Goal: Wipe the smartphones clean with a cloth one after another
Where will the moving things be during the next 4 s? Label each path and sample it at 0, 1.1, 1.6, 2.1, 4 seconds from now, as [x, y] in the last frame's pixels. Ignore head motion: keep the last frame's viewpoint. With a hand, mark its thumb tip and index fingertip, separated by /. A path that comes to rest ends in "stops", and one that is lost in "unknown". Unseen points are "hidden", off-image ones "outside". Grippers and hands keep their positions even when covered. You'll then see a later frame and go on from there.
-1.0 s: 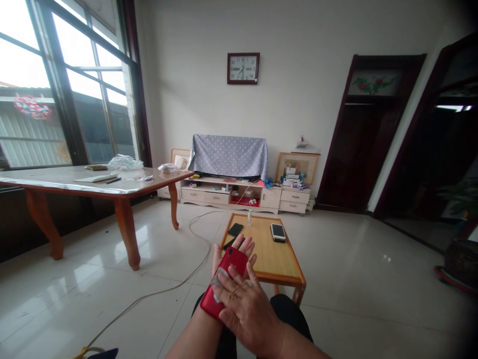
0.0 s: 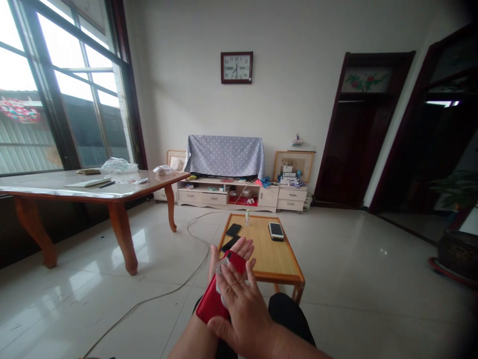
red-backed smartphone: [220, 289] [223, 278] [220, 275] [222, 273] [213, 279]
white wiping cloth: [221, 277] [229, 282] [229, 283] [228, 283] [221, 310]
left hand: [216, 249]/[240, 237] [219, 246]/[226, 233] [218, 247]/[221, 231] [218, 247]/[222, 236] [197, 252]/[220, 238]
right hand: [210, 322]/[217, 274] [217, 322]/[224, 276] [223, 311]/[230, 271] [226, 309]/[224, 272] [225, 301]/[216, 305]

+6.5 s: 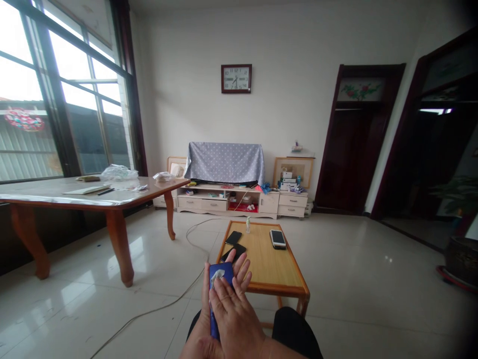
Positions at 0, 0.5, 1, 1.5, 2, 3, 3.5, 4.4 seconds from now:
red-backed smartphone: hidden hidden [220, 294] [218, 291] [215, 295] [209, 298] [205, 290] [207, 291]
white wiping cloth: [218, 278] [211, 289] [203, 302] [212, 277] [217, 269] [218, 297] [211, 305] [212, 290]

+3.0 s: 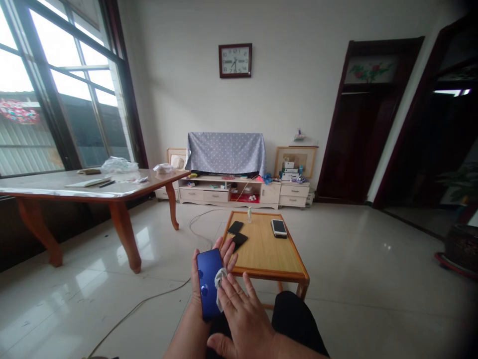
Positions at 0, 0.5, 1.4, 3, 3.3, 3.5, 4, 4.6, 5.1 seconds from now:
white wiping cloth: [220, 282] [213, 290] [214, 276] [216, 250] [201, 271] [208, 291] [212, 290] [216, 290] [218, 291]
left hand: [200, 252]/[222, 237] [194, 250]/[210, 238] [197, 247]/[217, 236] [207, 275]/[222, 248] unknown
right hand: [211, 345]/[217, 288] [207, 358]/[211, 298] [200, 343]/[208, 286] [197, 291]/[212, 250] [186, 347]/[194, 287] [199, 352]/[203, 297] [202, 350]/[206, 296] [214, 326]/[210, 298] [221, 330]/[214, 297]

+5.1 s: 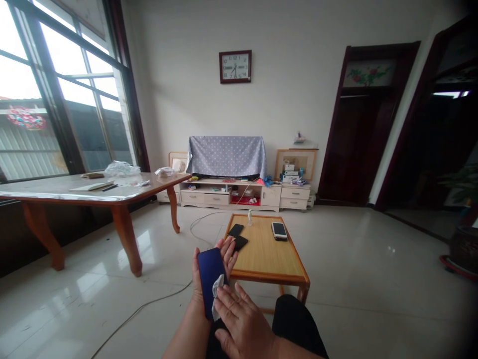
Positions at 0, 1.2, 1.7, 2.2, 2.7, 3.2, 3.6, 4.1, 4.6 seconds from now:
red-backed smartphone: [213, 282] [233, 264] [263, 241] [272, 230] [279, 223] stops
white wiping cloth: [217, 293] [251, 300] [271, 265] [277, 248] [280, 237] [280, 237] [279, 238] [259, 248] [260, 247]
left hand: [200, 251]/[223, 238] [222, 242]/[237, 234] [241, 239]/[244, 240] [243, 243]/[235, 239] [243, 244]/[235, 238] [243, 244]/[235, 239] [244, 244]/[235, 238] [241, 245]/[232, 238] [242, 240]/[236, 233]
right hand: [221, 332]/[213, 299] [249, 270]/[243, 282] [272, 248]/[275, 257] unknown

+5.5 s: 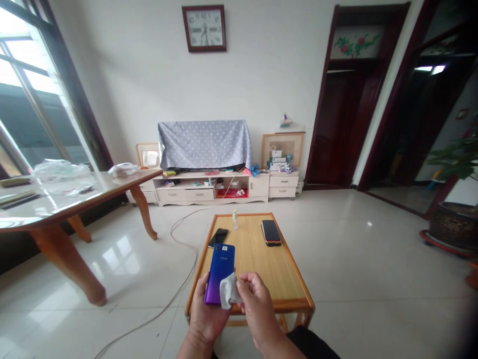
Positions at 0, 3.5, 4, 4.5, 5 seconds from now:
white wiping cloth: [229, 290] hidden hidden outside outside
blue-purple smartphone: [220, 274] outside outside [178, 358] outside
left hand: [212, 272]/[229, 269] outside/[191, 329] unknown

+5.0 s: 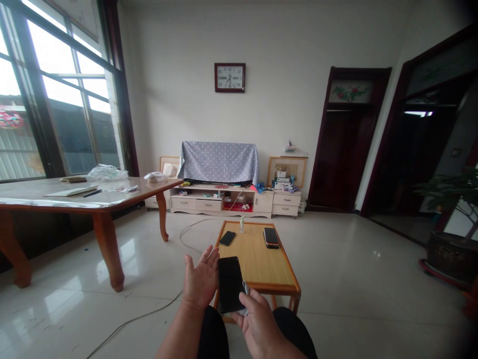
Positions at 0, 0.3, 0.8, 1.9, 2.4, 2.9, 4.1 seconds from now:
white wiping cloth: [245, 300] [230, 316] [228, 300] [203, 310] [200, 305] [209, 287] [204, 289]
blue-purple smartphone: [231, 284] [215, 294] [208, 300] hidden [211, 303] [206, 308] hidden
left hand: [190, 256]/[212, 246] [192, 266]/[216, 251] [189, 267]/[214, 252] unknown
right hand: [240, 292]/[234, 282] [224, 303]/[222, 298] [226, 316]/[223, 294] [198, 347]/[197, 296] [191, 350]/[194, 294] [197, 336]/[203, 284] [197, 330]/[202, 284]

